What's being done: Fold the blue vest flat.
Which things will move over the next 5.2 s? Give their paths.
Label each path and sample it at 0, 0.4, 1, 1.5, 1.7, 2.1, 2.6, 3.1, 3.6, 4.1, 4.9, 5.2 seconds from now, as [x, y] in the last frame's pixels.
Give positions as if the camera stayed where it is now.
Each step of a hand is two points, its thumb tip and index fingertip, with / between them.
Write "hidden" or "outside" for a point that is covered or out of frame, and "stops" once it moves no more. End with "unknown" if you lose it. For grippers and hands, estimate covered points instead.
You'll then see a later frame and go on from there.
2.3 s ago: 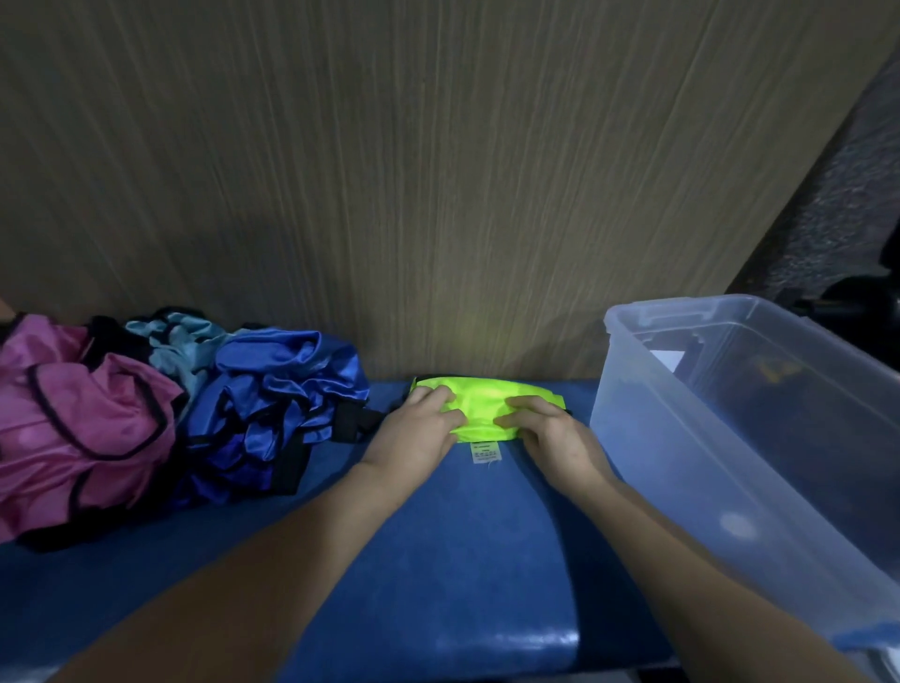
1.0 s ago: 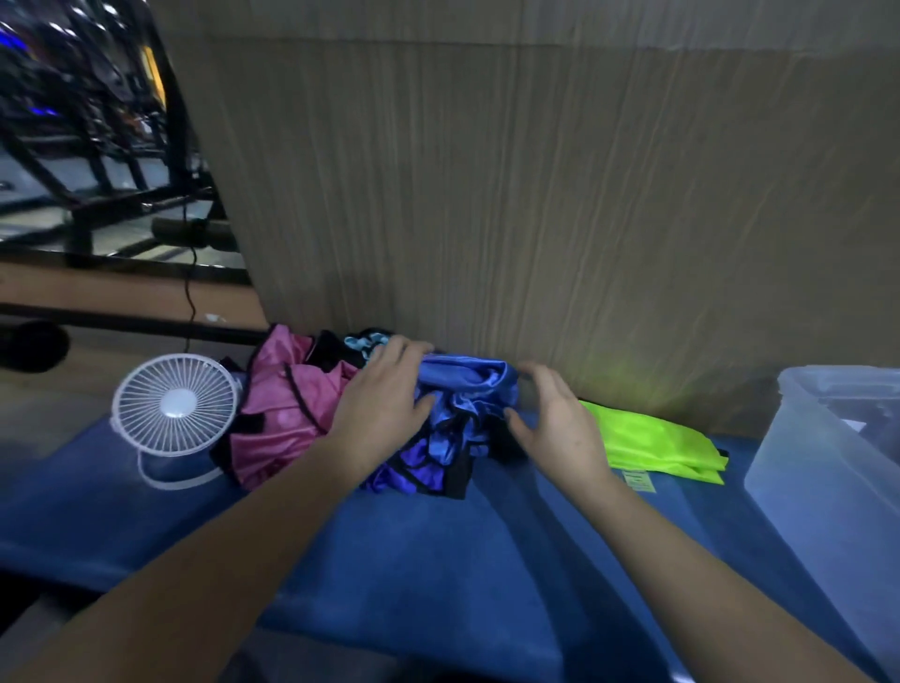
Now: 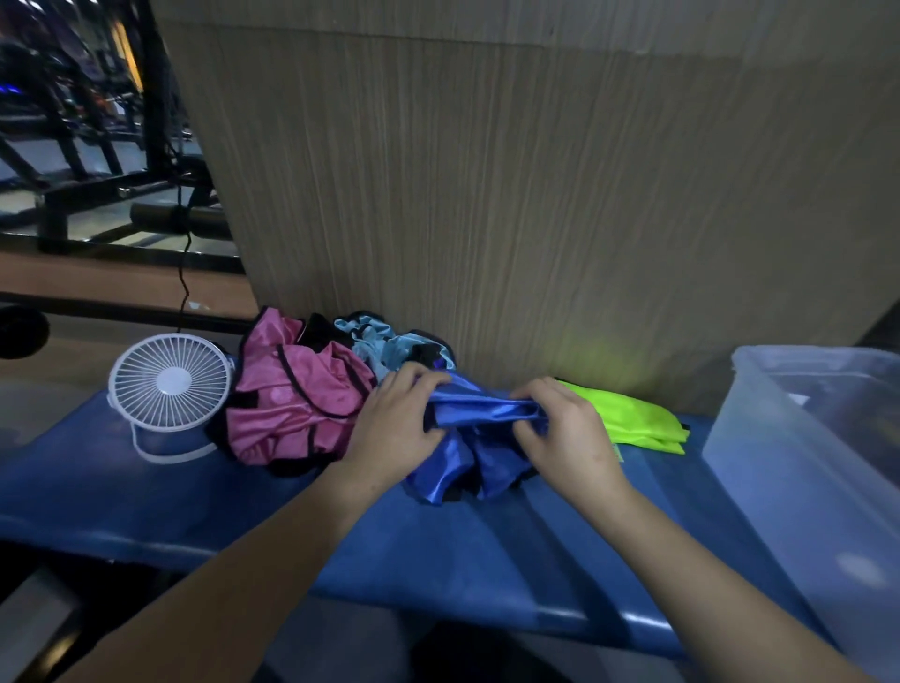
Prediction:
blue satin vest with black trim: [475, 434] [516, 480] [522, 498] [540, 499] [541, 498] [547, 491] [552, 491] [527, 503] [588, 517] [563, 527] [523, 512] [521, 505]
left hand: [442, 424]/[446, 379] [420, 454]/[433, 435] [431, 499]/[439, 470] [434, 552]/[434, 556] [442, 586]/[448, 549] [448, 551]/[456, 490] [444, 490]/[445, 484] [508, 584]/[511, 505] [434, 486]/[462, 479] [428, 527]/[483, 486] [544, 425]/[567, 399] [525, 429]/[550, 387]
right hand: [523, 423]/[512, 405] [618, 452]/[607, 441] [649, 474]/[642, 442] [591, 595]/[564, 567] [546, 621]/[544, 583] [536, 594]/[528, 544] [559, 571]/[560, 567] [588, 486]/[575, 494] [676, 422]/[660, 428] [625, 422]/[611, 419] [563, 573]/[607, 561] [598, 560]/[611, 547]

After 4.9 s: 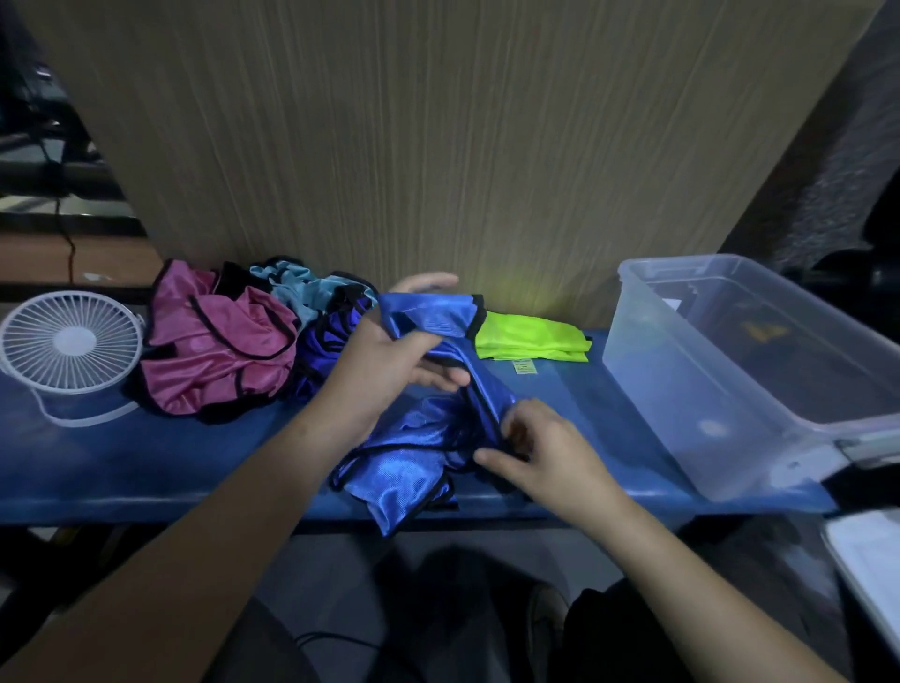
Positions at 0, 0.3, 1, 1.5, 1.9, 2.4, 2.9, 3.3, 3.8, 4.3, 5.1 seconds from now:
blue satin vest with black trim: [443, 415] [441, 413] [421, 415] [403, 409] [418, 403] [435, 413] [440, 435] [437, 455] [477, 439] [468, 433] [477, 432]
left hand: [444, 327]/[460, 301] [423, 328]/[441, 290] [367, 310]/[361, 301] [315, 274]/[311, 275] [265, 171]/[247, 175] [269, 182]/[247, 167] [329, 313]/[314, 259] [346, 365]/[360, 311] [356, 346]/[364, 326] [353, 351]/[333, 345] [324, 337]/[350, 306]
right hand: [475, 454]/[510, 440] [507, 445]/[519, 433] [477, 457]/[499, 414] [503, 415]/[513, 415] [518, 361]/[540, 361] [537, 342]/[524, 334] [486, 364]/[477, 359] [467, 413]/[460, 395] [439, 561]/[430, 487] [456, 505]/[438, 485] [514, 372]/[494, 342]

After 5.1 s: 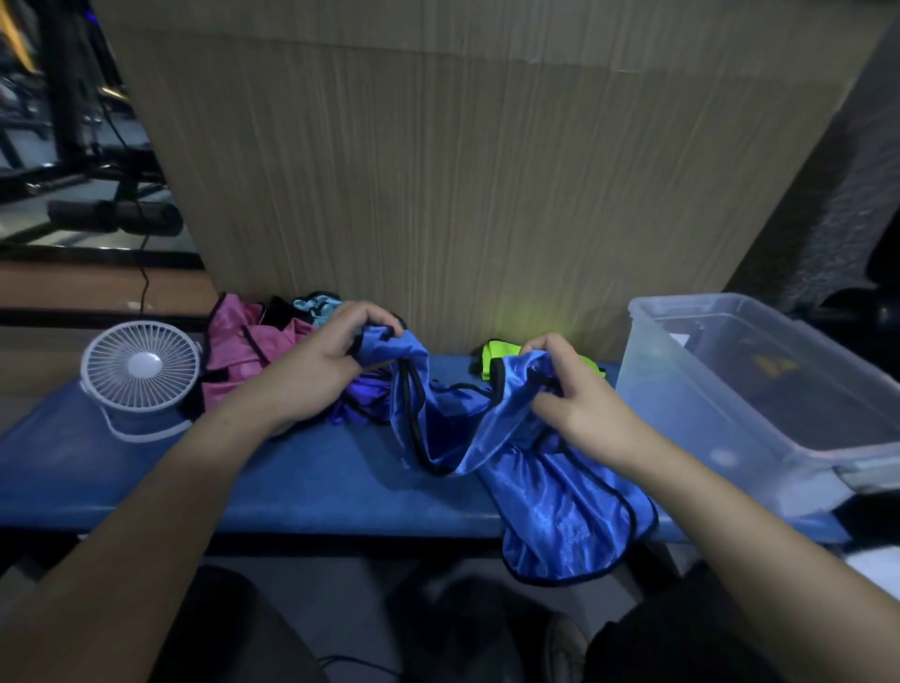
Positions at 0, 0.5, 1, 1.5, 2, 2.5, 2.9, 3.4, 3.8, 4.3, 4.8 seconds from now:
blue satin vest with black trim: [506, 451] [502, 459] [507, 541] [463, 544] [449, 482] [453, 501] [447, 521] [441, 520] [448, 523] [454, 530] [447, 536]
left hand: [373, 366]/[399, 340] [367, 304]/[364, 300] [320, 195]/[283, 243] [293, 184]/[301, 98] [245, 196]/[249, 189] [302, 280]/[292, 274] [308, 300]/[289, 286] [304, 296]/[308, 303] [302, 317]/[308, 293] [411, 331]/[440, 331] [473, 329]/[475, 317]
right hand: [538, 398]/[521, 372] [548, 316]/[585, 342] [641, 246]/[680, 300] [777, 180]/[747, 197] [702, 271]/[728, 300] [659, 302]/[640, 312] [609, 293]/[611, 304] [607, 288]/[605, 295] [613, 298]/[610, 313] [540, 346]/[534, 369] [478, 362]/[464, 362]

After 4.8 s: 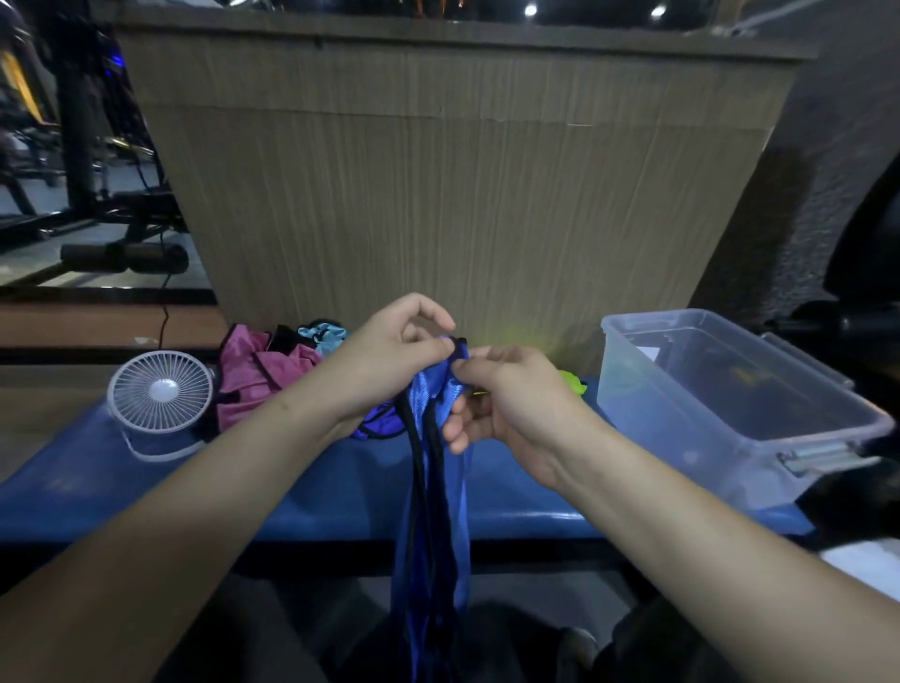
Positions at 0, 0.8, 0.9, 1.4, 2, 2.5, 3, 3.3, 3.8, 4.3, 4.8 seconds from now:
blue satin vest with black trim: [433, 514] [449, 516] [450, 517] [441, 512] [393, 492] [393, 485] [415, 493] [433, 479] [409, 456] [427, 453] [442, 417]
left hand: [450, 342]/[452, 333] [475, 404]/[481, 339] [466, 396]/[479, 340] [427, 391]/[467, 353] [356, 318]/[402, 336] [352, 324]/[382, 347] [303, 328]/[347, 355] [318, 306]/[381, 299] [360, 283]/[387, 261] [357, 235]/[395, 217] [360, 97]/[408, 70]
right hand: [455, 369]/[443, 369] [479, 362]/[434, 370] [477, 367]/[441, 374] [479, 375]/[474, 370] [471, 468]/[468, 447] [458, 480]/[439, 448] [470, 450]/[509, 447] [481, 434]/[487, 395] [479, 419]/[467, 399] [498, 414]/[480, 393] [520, 330]/[500, 311]

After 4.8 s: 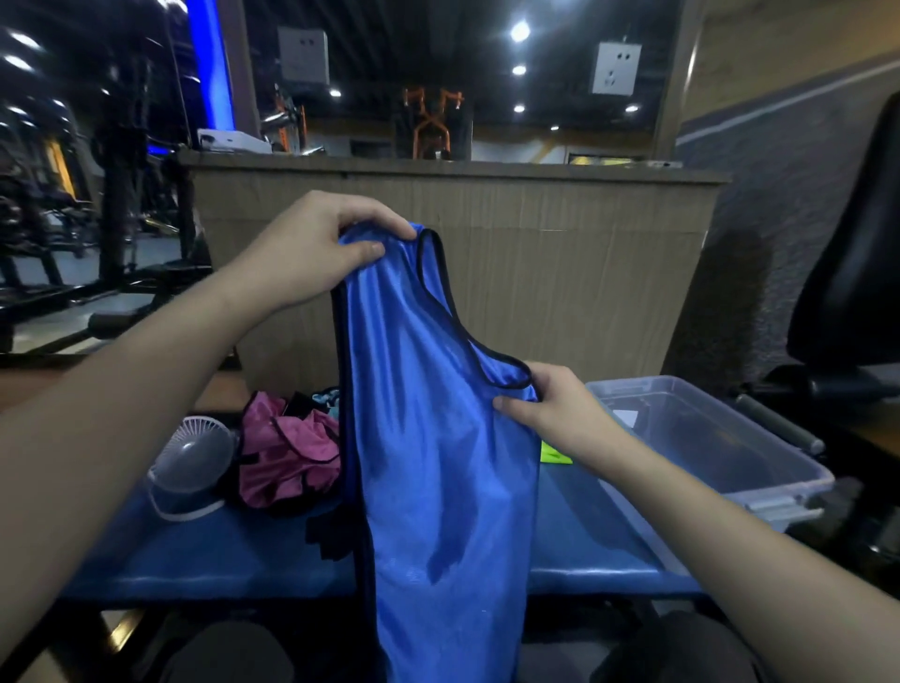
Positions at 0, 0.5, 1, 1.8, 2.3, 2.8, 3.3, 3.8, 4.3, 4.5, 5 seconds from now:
blue satin vest with black trim: [439, 472] [450, 360] [451, 400] [449, 466] [447, 430] [451, 441] [467, 481] [455, 510] [454, 530] [455, 528] [456, 516]
left hand: [383, 245]/[416, 231] [409, 200]/[431, 189] [420, 256]/[440, 251] [426, 353]/[452, 338] [425, 289]/[448, 275] [428, 317]/[454, 305] [450, 482]/[475, 481] [441, 610]/[477, 581] [426, 471]/[410, 489] [442, 467]/[410, 493] [412, 442]/[409, 448]
right hand: [500, 401]/[484, 386] [488, 311]/[480, 300] [485, 345]/[479, 337] [488, 413]/[491, 404] [482, 452]/[468, 451] [503, 431]/[487, 442] [519, 478]/[514, 478] [504, 501]/[505, 504] [492, 479]/[505, 488] [486, 475]/[500, 477] [495, 449]/[502, 448]

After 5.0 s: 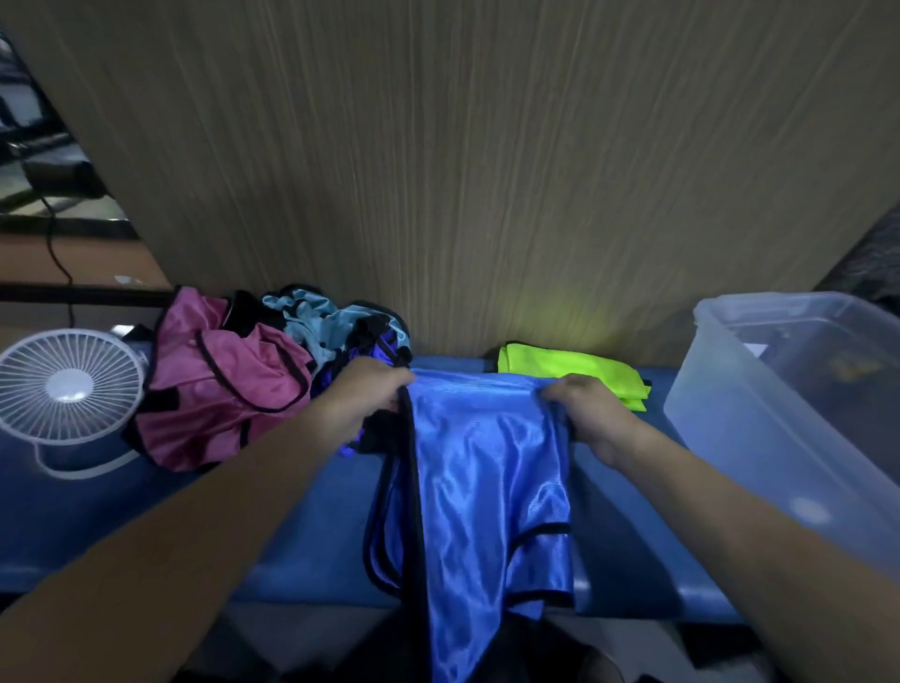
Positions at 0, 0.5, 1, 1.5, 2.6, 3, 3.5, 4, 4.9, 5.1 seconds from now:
blue satin vest with black trim: [475, 493] [469, 484] [461, 488] [461, 485] [498, 514] [480, 472] [476, 511] [485, 547] [475, 550] [477, 548]
left hand: [413, 379]/[408, 389] [441, 414]/[410, 374] [431, 387]/[425, 362] [424, 394]/[430, 365] [426, 327]/[441, 297] [441, 357]/[455, 346] [415, 427]/[446, 409] [387, 601]/[431, 581] [468, 521]/[454, 451] [467, 517]/[453, 445]
right hand: [540, 396]/[552, 396] [525, 405]/[542, 385] [534, 409]/[528, 379] [522, 397]/[525, 379] [663, 338]/[671, 336] [560, 364]/[556, 358] [582, 425]/[566, 413] [600, 593]/[575, 577] [494, 530]/[505, 459] [494, 527]/[501, 457]

